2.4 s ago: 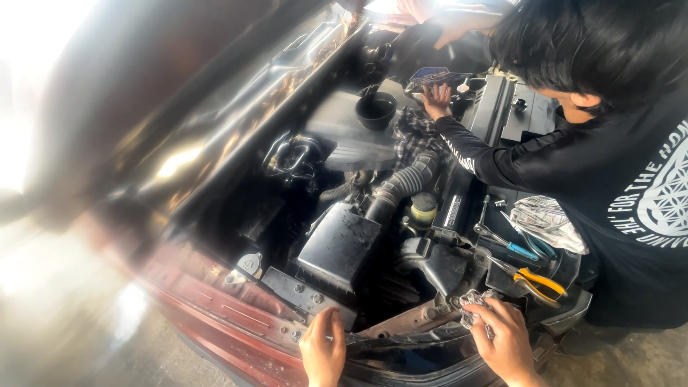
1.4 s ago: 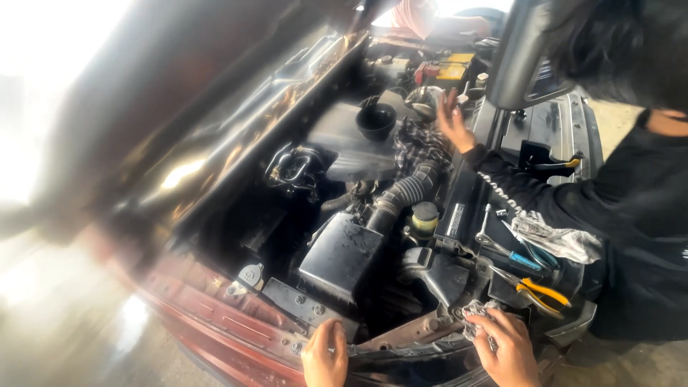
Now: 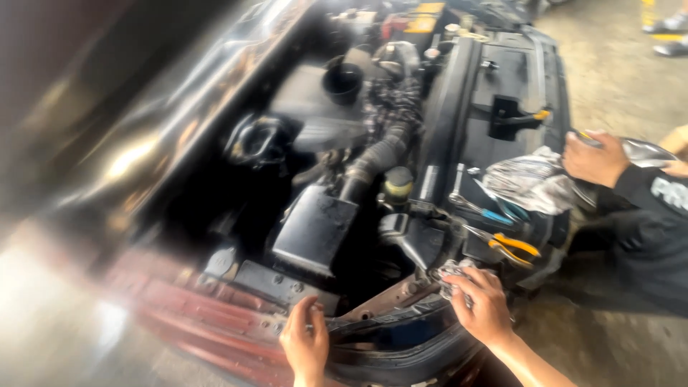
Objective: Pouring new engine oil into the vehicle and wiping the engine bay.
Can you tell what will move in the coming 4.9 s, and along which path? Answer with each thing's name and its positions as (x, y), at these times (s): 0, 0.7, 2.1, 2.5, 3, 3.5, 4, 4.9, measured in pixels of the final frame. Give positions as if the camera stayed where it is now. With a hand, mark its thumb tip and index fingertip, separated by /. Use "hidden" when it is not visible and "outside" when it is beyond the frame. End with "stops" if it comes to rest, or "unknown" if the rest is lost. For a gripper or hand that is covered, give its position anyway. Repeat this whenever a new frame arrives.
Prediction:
crumpled dirty white rag: (455, 277) (454, 278) (385, 299) (436, 255) (435, 286) outside (328, 223) (284, 185)
left hand: (313, 307)/(313, 296) (304, 306)/(306, 298) (380, 247)/(388, 246) (431, 267)/(453, 255) (449, 273)/(484, 280) (394, 284)/(426, 266) (341, 239)/(337, 214) (301, 198)/(298, 194)
right hand: (456, 289)/(449, 278) (455, 291)/(447, 280) (392, 375)/(375, 358) (453, 274)/(442, 259) (448, 270)/(428, 274) (434, 354)/(412, 346) (488, 254)/(490, 244) (487, 262)/(484, 258)

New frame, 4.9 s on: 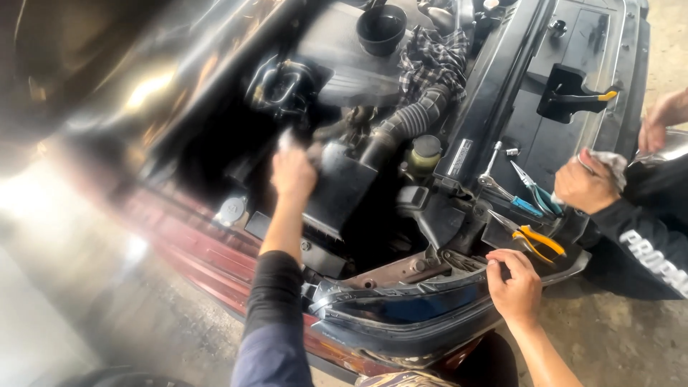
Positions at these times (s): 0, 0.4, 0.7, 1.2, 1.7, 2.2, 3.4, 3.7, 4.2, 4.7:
crumpled dirty white rag: (294, 146) (326, 160) (337, 167) (337, 168) (332, 163) (335, 179) (336, 185) stops
left hand: (309, 162)/(307, 157) (340, 173)/(332, 168) (364, 195)/(349, 172) (346, 176)/(342, 165) (337, 183)/(343, 169) (343, 184)/(337, 179) stops

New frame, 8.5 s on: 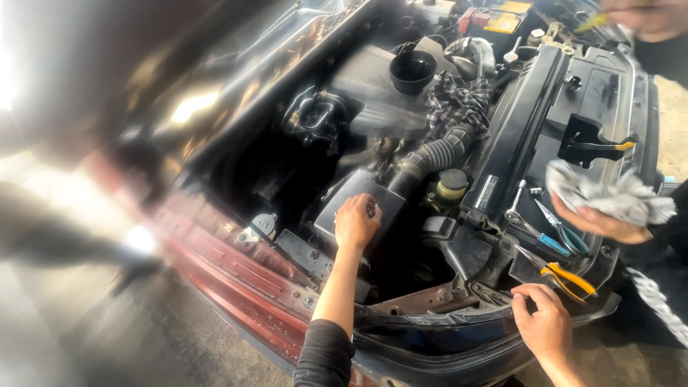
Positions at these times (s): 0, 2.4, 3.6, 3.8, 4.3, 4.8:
crumpled dirty white rag: (370, 207) hidden (359, 213) (360, 218) (363, 208) (360, 214)
right hand: (518, 293)/(516, 290) (507, 293)/(507, 293) outside outside (526, 316)/(522, 313) (520, 324)/(518, 322)

